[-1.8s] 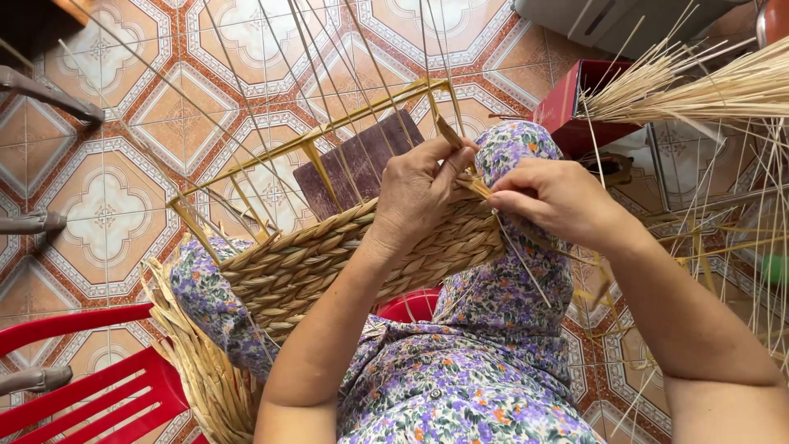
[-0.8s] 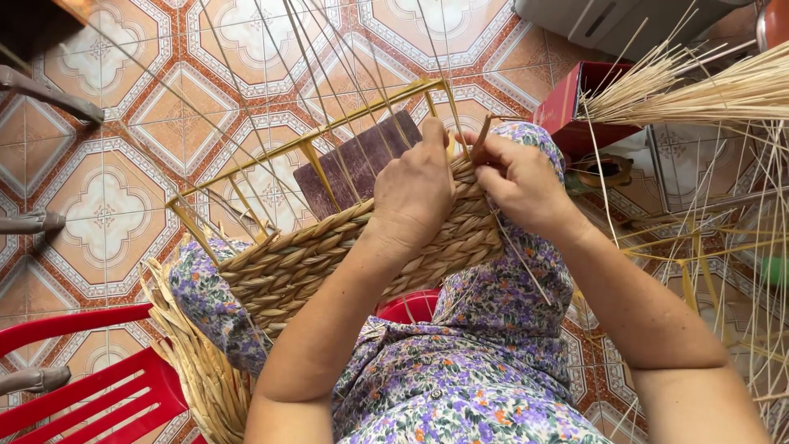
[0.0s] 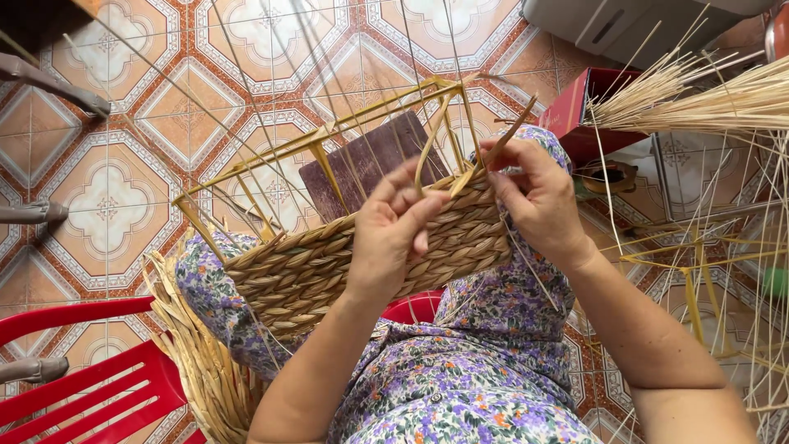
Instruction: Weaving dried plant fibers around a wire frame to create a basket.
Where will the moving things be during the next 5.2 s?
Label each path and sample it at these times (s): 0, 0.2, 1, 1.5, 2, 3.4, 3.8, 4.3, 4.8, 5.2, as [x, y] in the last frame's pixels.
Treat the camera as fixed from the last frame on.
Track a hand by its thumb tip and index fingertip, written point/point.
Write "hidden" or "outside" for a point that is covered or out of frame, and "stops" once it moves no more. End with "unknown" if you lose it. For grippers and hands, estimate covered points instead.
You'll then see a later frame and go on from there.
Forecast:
partly woven wire-frame basket: [354, 241] [355, 238] [359, 236] [352, 238] [352, 234] [400, 218] [388, 221] [392, 222] [353, 240] [358, 242]
dried plant fiber strand: hidden hidden hidden hidden hidden hidden [184, 348] [98, 320] [196, 293] [334, 256]
left hand: [435, 201]/[427, 166] [410, 248]/[403, 257] [463, 158]/[456, 151] [468, 170]/[468, 150] [405, 203]/[402, 192] [238, 292]/[231, 272] [148, 319]/[144, 317] [103, 318]/[96, 320] [261, 269]/[261, 246] [461, 189]/[455, 176]
right hand: [492, 176]/[486, 147] [493, 175]/[480, 158] [476, 143]/[471, 138] [460, 150]/[457, 137] [480, 145]/[489, 128] [499, 156]/[487, 143] [482, 170]/[477, 157] [494, 160]/[490, 141] [476, 146]/[474, 121] [483, 177]/[489, 173]

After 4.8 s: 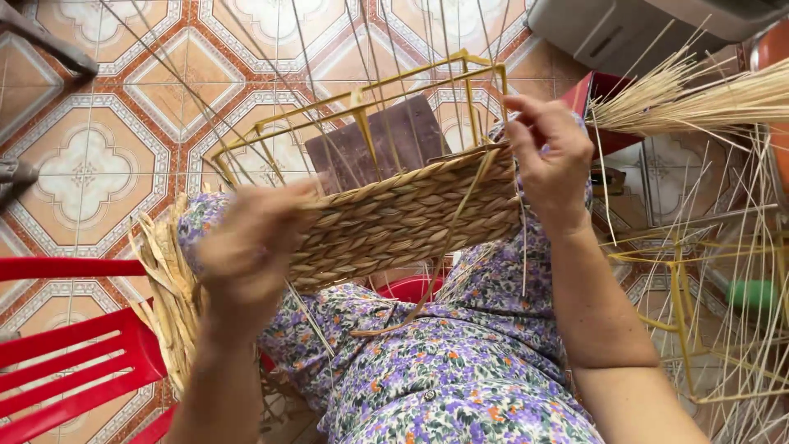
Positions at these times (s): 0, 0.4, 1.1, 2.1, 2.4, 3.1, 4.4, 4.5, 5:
dried plant fiber strand: [206, 251] [363, 216] [363, 209] [362, 233] [311, 279] [322, 296] [209, 74] [111, 272] [285, 230]
left hand: [303, 210]/[308, 184] [499, 158]/[495, 144] [493, 154]/[482, 152] [428, 140]/[446, 144] [463, 114]/[471, 123] [459, 199]/[440, 171] [414, 121]/[447, 121] [427, 137]/[423, 93] [447, 221]/[419, 187]
right hand: [517, 118]/[520, 92] [518, 151]/[525, 147] [507, 174]/[516, 165] [472, 145]/[474, 136] [483, 137]/[480, 132] [474, 138]/[476, 132] [461, 143]/[452, 142] [455, 148]/[448, 145] [450, 145]/[452, 137]

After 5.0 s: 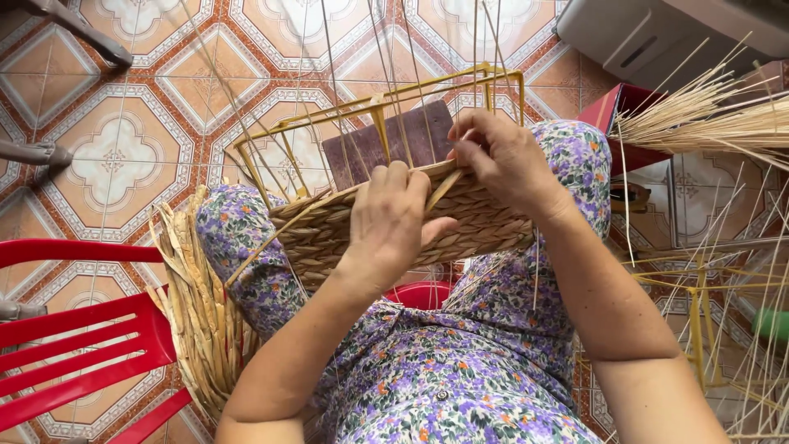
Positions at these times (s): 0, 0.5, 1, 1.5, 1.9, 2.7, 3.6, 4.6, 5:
dried plant fiber strand: [290, 222] [373, 193] [301, 248] [395, 203] [268, 270] [280, 46] [265, 232] [389, 195] [404, 188]
left hand: [451, 221]/[424, 186] [314, 124]/[361, 152] [421, 117]/[437, 136] [378, 182]/[379, 175] [379, 198]/[398, 171] [380, 127]/[404, 147] [373, 206]/[368, 190] [383, 128]/[373, 123] [381, 162]/[386, 146]
right hand: [458, 146]/[460, 138] [440, 165]/[436, 153] [449, 148]/[448, 146] [439, 155]/[438, 151] [437, 148]/[434, 140] [432, 147]/[427, 144] [417, 154]/[411, 149] [408, 156]/[411, 154] [412, 161]/[415, 145]

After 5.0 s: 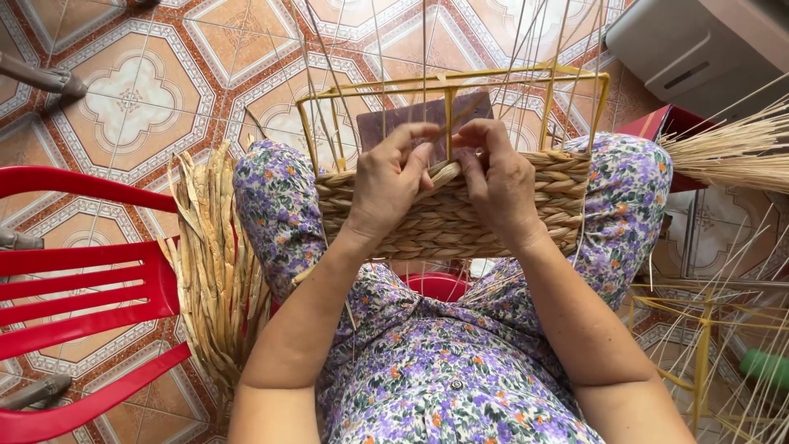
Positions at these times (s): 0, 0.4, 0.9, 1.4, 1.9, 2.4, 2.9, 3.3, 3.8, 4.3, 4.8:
partly woven wire-frame basket: [451, 183] [456, 183] [467, 178] stops
dried plant fiber strand: [438, 176] [373, 223] stops
dried plant fiber strand: hidden hidden hidden [191, 295] [120, 191] [98, 246] [375, 276] [362, 322] [364, 328] [326, 324] [354, 329]
left hand: [430, 145]/[437, 129] [360, 158]/[367, 147] [111, 211]/[118, 210] [216, 241]/[201, 246] [144, 241]/[149, 241] [127, 281]/[122, 264] [342, 321]/[352, 308] [152, 247]/[170, 253] [165, 244]/[162, 253] [297, 235]/[297, 234] [153, 224]/[151, 216]
right hand: [462, 149]/[469, 133] [482, 153]/[478, 142] [556, 148]/[557, 149] [545, 152]/[543, 155] [539, 152]/[538, 159] [474, 195]/[469, 193] [441, 241]/[425, 246] [461, 217]/[447, 197] [461, 219]/[454, 213] [381, 243]/[382, 230] [432, 211]/[428, 201]

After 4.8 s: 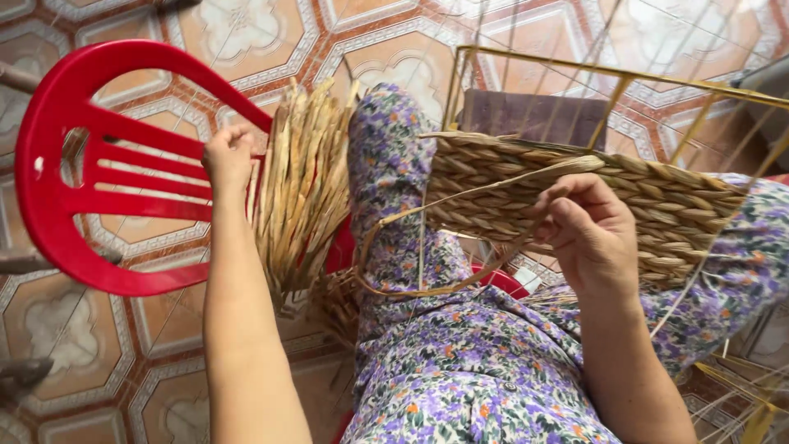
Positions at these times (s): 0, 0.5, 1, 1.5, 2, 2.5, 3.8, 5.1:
partly woven wire-frame basket: [586, 183] [586, 183] [586, 183] [586, 183] [579, 180] [568, 180] [566, 182] [573, 181]
dried plant fiber strand: [438, 291] [423, 289] [449, 262] [434, 216] [578, 166] [579, 166] [428, 200] [481, 190]
dried plant fiber strand: hidden [250, 159] [496, 168] [558, 183] [575, 156] [579, 158] [420, 204] [413, 26]
left hand: [252, 137]/[252, 129] [251, 165]/[251, 169] [474, 181]/[475, 179] [576, 199]/[586, 163] [571, 154]/[579, 150] [589, 154]/[581, 145] [555, 181]/[559, 163] [589, 105]/[599, 68]
right hand: [562, 202]/[560, 191] [543, 204]/[540, 196] [538, 194]/[548, 147] [573, 187]/[574, 177] [623, 142]/[627, 125] [609, 146]/[620, 135] [613, 161]/[615, 140] [574, 139]/[573, 137]

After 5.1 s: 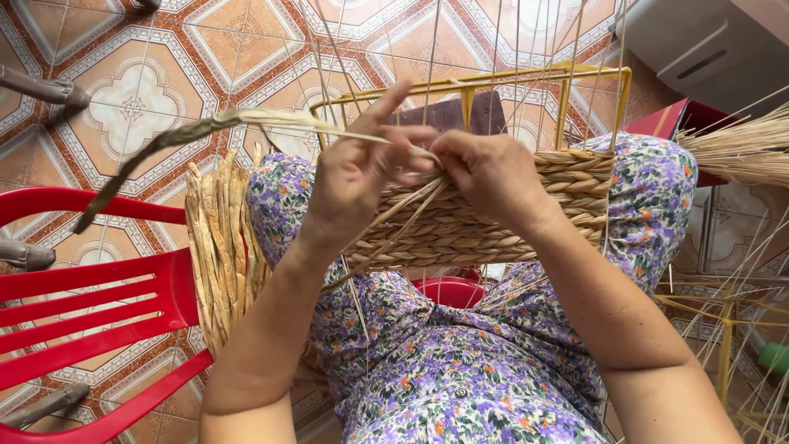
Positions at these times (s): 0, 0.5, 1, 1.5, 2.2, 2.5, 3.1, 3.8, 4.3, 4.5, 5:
dried plant fiber strand: [376, 228] [420, 198] [389, 149] [350, 216] hidden hidden hidden hidden hidden hidden hidden
dried plant fiber strand: [228, 118] [290, 199] [367, 185] [288, 210] [376, 204] [292, 252] [285, 134] [155, 143] [348, 199] [266, 206] [344, 200]
left hand: [407, 147]/[413, 102] [427, 214]/[407, 174] [405, 202]/[390, 173] [411, 116]/[417, 137] [356, 191]/[349, 183] [389, 216]/[381, 191] [378, 193]/[363, 181] [359, 160]/[337, 89] [333, 190]/[315, 180] [390, 217]/[363, 177] [335, 223]/[327, 225]
right hand: [441, 154]/[440, 152] [443, 149]/[448, 136] [426, 161]/[428, 153] [442, 146]/[438, 146] [419, 151]/[419, 146] [412, 155]/[408, 135] [402, 160]/[407, 149] [395, 151]/[395, 153] [397, 153]/[399, 147] [395, 155]/[392, 136] [376, 193]/[363, 180]

